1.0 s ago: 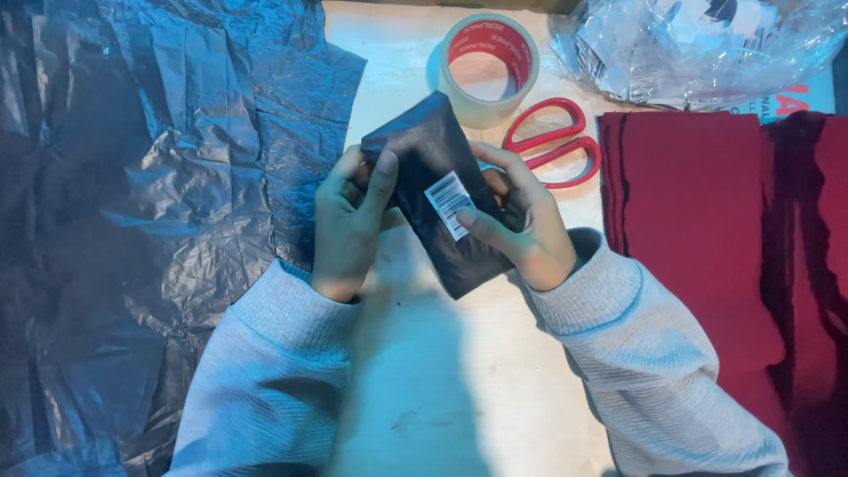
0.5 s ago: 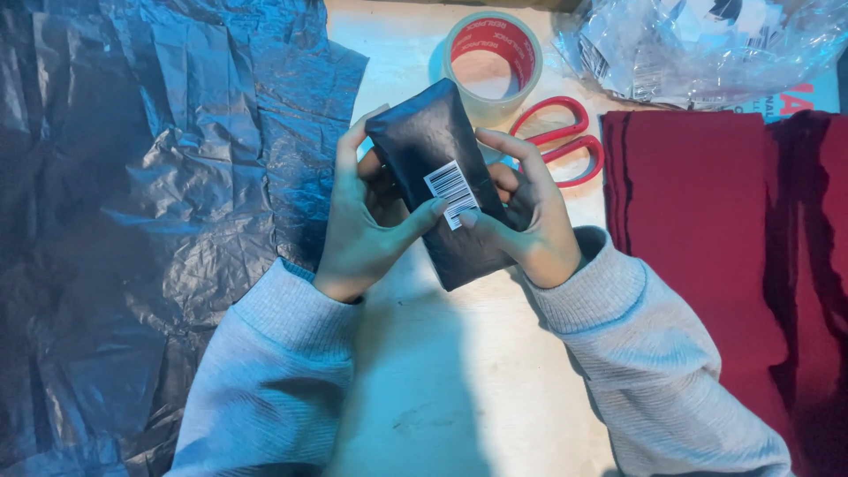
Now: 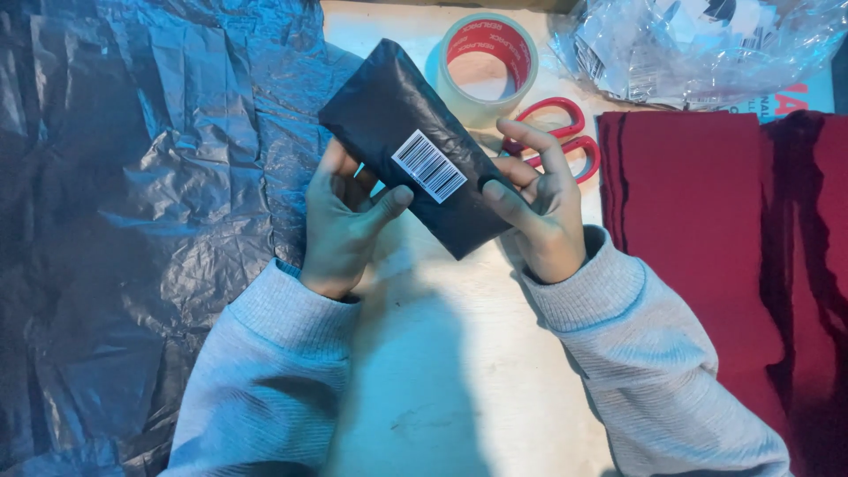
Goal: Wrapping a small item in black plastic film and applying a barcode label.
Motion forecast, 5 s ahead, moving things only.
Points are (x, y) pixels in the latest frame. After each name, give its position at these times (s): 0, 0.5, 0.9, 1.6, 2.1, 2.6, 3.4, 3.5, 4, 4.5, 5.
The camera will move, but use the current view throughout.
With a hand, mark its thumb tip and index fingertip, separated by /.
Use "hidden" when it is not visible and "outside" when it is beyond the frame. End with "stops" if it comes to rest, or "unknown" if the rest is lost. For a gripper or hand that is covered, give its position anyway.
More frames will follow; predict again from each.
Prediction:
black wrapped package with barcode label: (421, 150) (451, 203) (451, 189) (445, 177) (434, 201) (440, 209) (442, 241) (444, 270) (444, 285) stops
left hand: (412, 190)/(362, 111) (313, 166)/(410, 126) (429, 209)/(416, 148) (375, 161)/(377, 121) (436, 214)/(411, 132) (446, 220)/(415, 114) (409, 179)/(432, 189) (432, 197)/(442, 218) (429, 196)/(425, 239) (424, 193)/(426, 241) (405, 178)/(405, 241)
right hand: (486, 188)/(505, 119) (565, 143)/(524, 116) (554, 142)/(504, 131) (528, 150)/(517, 123) (456, 218)/(454, 169) (454, 218)/(452, 179) (487, 182)/(462, 170) (476, 187)/(460, 178) (463, 196)/(462, 194) (463, 202)/(469, 214) (465, 199)/(467, 205)

